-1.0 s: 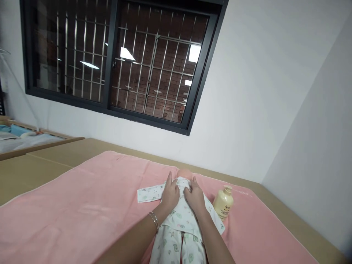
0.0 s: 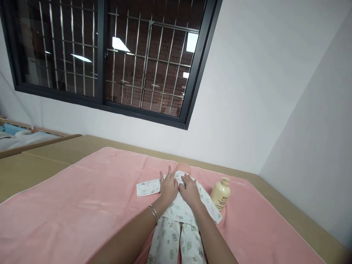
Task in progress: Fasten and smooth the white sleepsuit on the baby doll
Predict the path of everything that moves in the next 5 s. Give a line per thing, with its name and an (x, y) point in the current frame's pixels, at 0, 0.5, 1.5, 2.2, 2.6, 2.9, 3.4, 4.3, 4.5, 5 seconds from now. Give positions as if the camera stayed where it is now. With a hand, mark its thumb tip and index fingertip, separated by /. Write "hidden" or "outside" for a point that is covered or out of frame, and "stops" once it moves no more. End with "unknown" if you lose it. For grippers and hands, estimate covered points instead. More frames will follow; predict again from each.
left hand: (174, 179)/(177, 171) (175, 179)/(175, 171) (178, 181)/(182, 177) (179, 178)/(179, 181) (180, 180)/(180, 178) (178, 179)/(176, 179) (178, 180)/(177, 180) (178, 180)/(178, 177) (179, 180)/(180, 177) (178, 179)/(177, 178)
right hand: (182, 184)/(179, 177) (182, 183)/(180, 176) (185, 179)/(184, 179) (185, 180)/(186, 182) (185, 180)/(185, 178) (184, 180)/(186, 182) stops

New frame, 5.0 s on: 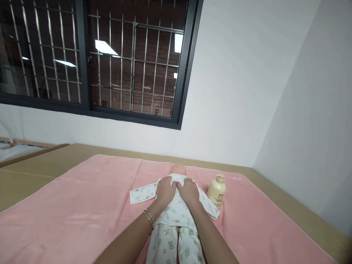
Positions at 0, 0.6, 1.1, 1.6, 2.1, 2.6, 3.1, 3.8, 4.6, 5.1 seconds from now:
right hand: (179, 180)/(184, 181) (180, 180)/(185, 185) (181, 180)/(182, 181) (181, 181)/(183, 182) (182, 181)/(184, 185) (183, 182)/(184, 185) (183, 180)/(182, 178) (181, 179)/(180, 171) (179, 180)/(182, 170) (175, 183)/(177, 175)

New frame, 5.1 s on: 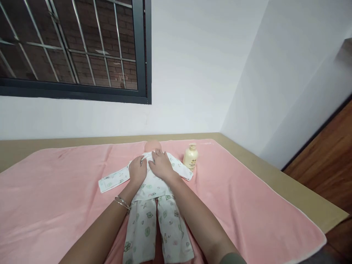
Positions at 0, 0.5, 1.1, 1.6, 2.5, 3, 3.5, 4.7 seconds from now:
left hand: (144, 159)/(145, 156) (146, 160)/(149, 155) (149, 160)/(153, 156) (148, 159)/(152, 157) (149, 158)/(148, 158) (148, 157)/(149, 159) (150, 158)/(154, 156) (151, 158)/(154, 155)
right hand: (150, 160)/(151, 151) (153, 158)/(158, 154) (153, 158)/(157, 159) (155, 157)/(154, 155) (156, 157)/(157, 154) (157, 158)/(156, 156) (156, 158)/(154, 153) (156, 157)/(155, 152)

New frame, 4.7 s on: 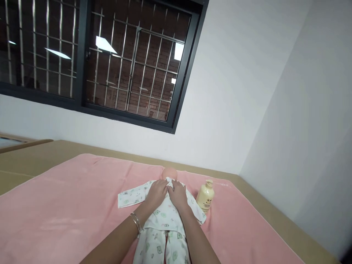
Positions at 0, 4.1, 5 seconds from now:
left hand: (166, 185)/(169, 183) (160, 182)/(163, 180) (184, 171)/(190, 174)

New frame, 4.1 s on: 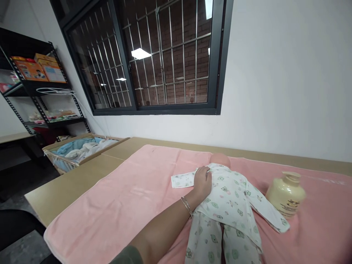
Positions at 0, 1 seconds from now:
left hand: (209, 171)/(213, 169) (240, 160)/(250, 163)

